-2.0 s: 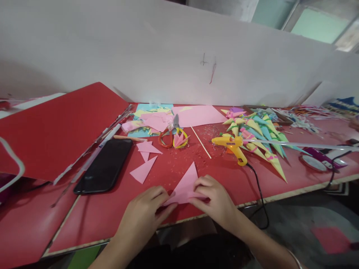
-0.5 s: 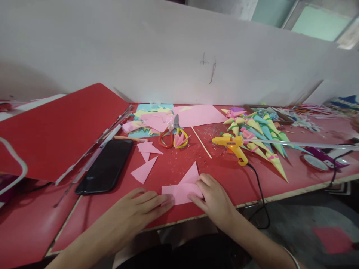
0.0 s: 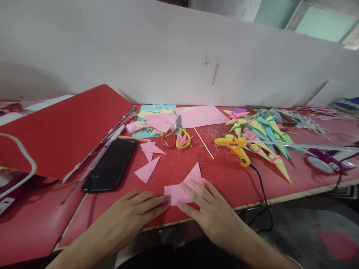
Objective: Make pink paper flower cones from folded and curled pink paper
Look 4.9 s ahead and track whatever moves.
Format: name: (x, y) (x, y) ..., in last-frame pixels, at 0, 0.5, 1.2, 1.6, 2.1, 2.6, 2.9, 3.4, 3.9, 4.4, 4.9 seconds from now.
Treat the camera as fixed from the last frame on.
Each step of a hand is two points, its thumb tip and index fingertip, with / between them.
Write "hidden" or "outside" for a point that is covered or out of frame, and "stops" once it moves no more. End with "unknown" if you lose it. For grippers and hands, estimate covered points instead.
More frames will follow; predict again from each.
folded pink paper sheet: (186, 188) (188, 190) (181, 193) (182, 182) (195, 191) (193, 194) (192, 197) (191, 197) (192, 198) (192, 196) (188, 191)
pink paper strip: hidden hidden hidden hidden hidden hidden (199, 190) (199, 192) (211, 196) (219, 200) (211, 183)
left hand: (143, 213)/(171, 210) (144, 216)/(170, 212) (141, 221)/(169, 212) (162, 202)/(174, 188) (182, 196)/(185, 182) (182, 190)/(185, 175) (182, 189)/(186, 176) (181, 190)/(185, 176) (182, 190)/(186, 175) (183, 191)/(186, 175) (175, 185)/(182, 170)
right hand: (192, 213)/(179, 204) (217, 212)/(201, 203) (188, 203)/(179, 187) (198, 183)/(191, 189) (201, 174)/(194, 179) (198, 181)/(193, 182) (202, 183)/(194, 188) (201, 192)/(196, 192) (216, 199)/(208, 202) (228, 200)/(220, 202) (216, 181)/(209, 184)

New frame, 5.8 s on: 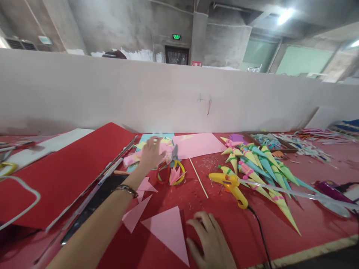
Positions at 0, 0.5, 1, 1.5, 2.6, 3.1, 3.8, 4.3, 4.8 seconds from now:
folded pink paper sheet: (169, 230) (169, 230) (169, 230) (169, 230) outside (172, 265) (170, 246) stops
pink paper strip: (164, 152) (152, 152) (152, 152) hidden hidden hidden hidden hidden hidden
left hand: (165, 152)/(166, 145) (186, 156)/(186, 152) (185, 155)/(186, 150) (184, 153)/(185, 152) outside outside (149, 260)/(152, 265) (153, 249)/(145, 265) (154, 246)/(143, 266)
right hand: (192, 236)/(187, 224) (191, 235)/(187, 224) (192, 236)/(187, 225) (190, 234)/(189, 222) outside outside/(180, 264) (187, 244)/(193, 264) (188, 238)/(194, 257) (191, 239)/(192, 253)

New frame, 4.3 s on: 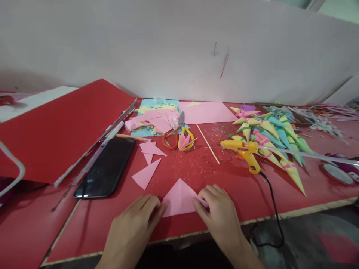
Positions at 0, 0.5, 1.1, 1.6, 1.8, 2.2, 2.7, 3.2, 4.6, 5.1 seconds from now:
folded pink paper sheet: (180, 200) (180, 199) (180, 199) (180, 199) (178, 197) (179, 195) (181, 200) (181, 199) (199, 195) (181, 212)
left hand: (163, 203)/(155, 214) (164, 201)/(154, 215) (163, 202)/(165, 197) (152, 209)/(171, 199) (151, 210)/(171, 199) (150, 209)/(170, 198) (149, 211)/(169, 199) (150, 209)/(170, 195) (141, 181)/(140, 190) (173, 201)/(168, 209)
right hand: (196, 195)/(202, 209) (199, 195)/(200, 206) (199, 192)/(199, 204) (198, 192)/(196, 195) (184, 208)/(174, 204) (172, 228)/(163, 218) (210, 221)/(200, 213) (224, 214)/(216, 203) (216, 180)/(216, 191) (195, 196)/(191, 200)

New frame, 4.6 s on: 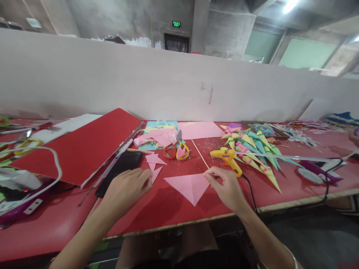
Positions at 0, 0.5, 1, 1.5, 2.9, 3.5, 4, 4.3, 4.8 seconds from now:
folded pink paper sheet: (191, 186) (178, 201) (177, 203) (183, 222) (203, 191) (188, 175) (176, 172) (174, 174) (181, 172)
left hand: (149, 177)/(148, 186) (172, 193)/(168, 201) (169, 194)/(166, 203) (173, 206)/(172, 217) unknown
right hand: (202, 175)/(203, 183) (188, 187)/(185, 191) (201, 186)/(200, 193) (199, 200)/(200, 208) (224, 189)/(224, 197) (192, 155)/(191, 161) (189, 163)/(187, 149) (196, 185)/(185, 175) (200, 172)/(201, 182)

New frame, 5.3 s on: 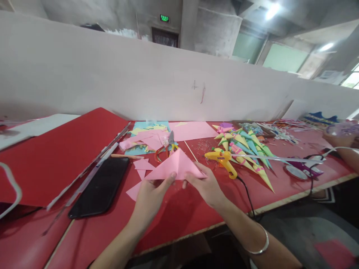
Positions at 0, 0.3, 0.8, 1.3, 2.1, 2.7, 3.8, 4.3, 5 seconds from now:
folded pink paper sheet: (178, 167) (168, 160) (165, 167) (169, 167) (170, 171) (162, 174) stops
left hand: (175, 173)/(174, 182) (169, 168)/(170, 174) (167, 176)/(166, 180) (167, 175)/(165, 182) (168, 186)/(168, 183) (167, 174)/(167, 174) (168, 175)/(169, 175) (168, 175)/(166, 179) (166, 174)/(162, 180)
right hand: (183, 174)/(184, 175) (174, 168)/(172, 167) (167, 176)/(168, 179) (169, 176)/(171, 180) (170, 180)/(167, 179) (166, 181)/(166, 178) (177, 165)/(175, 177) (177, 165)/(172, 174) (170, 173)/(168, 177)

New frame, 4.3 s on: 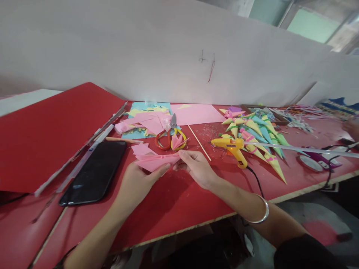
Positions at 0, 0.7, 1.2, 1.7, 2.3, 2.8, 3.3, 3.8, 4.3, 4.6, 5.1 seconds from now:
folded pink paper sheet: (159, 162) (161, 163) (165, 171) (170, 166) (166, 163) (162, 158) (166, 166) (173, 166) (172, 165) (168, 164) (168, 159)
left hand: (169, 163)/(166, 167) (167, 162)/(162, 168) (171, 170)/(155, 181) (168, 168)/(154, 185) (167, 165)/(157, 178) (157, 158)/(150, 177) (160, 161)/(154, 178) (170, 169)/(159, 185) (168, 167)/(157, 185) (165, 164)/(153, 183) (165, 166)/(159, 185)
right hand: (180, 152)/(173, 162) (171, 161)/(169, 165) (169, 168)/(175, 176) (173, 160)/(186, 169) (165, 173)/(173, 179) (169, 167)/(169, 166) (172, 174)/(163, 167) (170, 165)/(173, 159) (171, 161)/(179, 170) (180, 156)/(169, 150) (171, 167)/(171, 168)

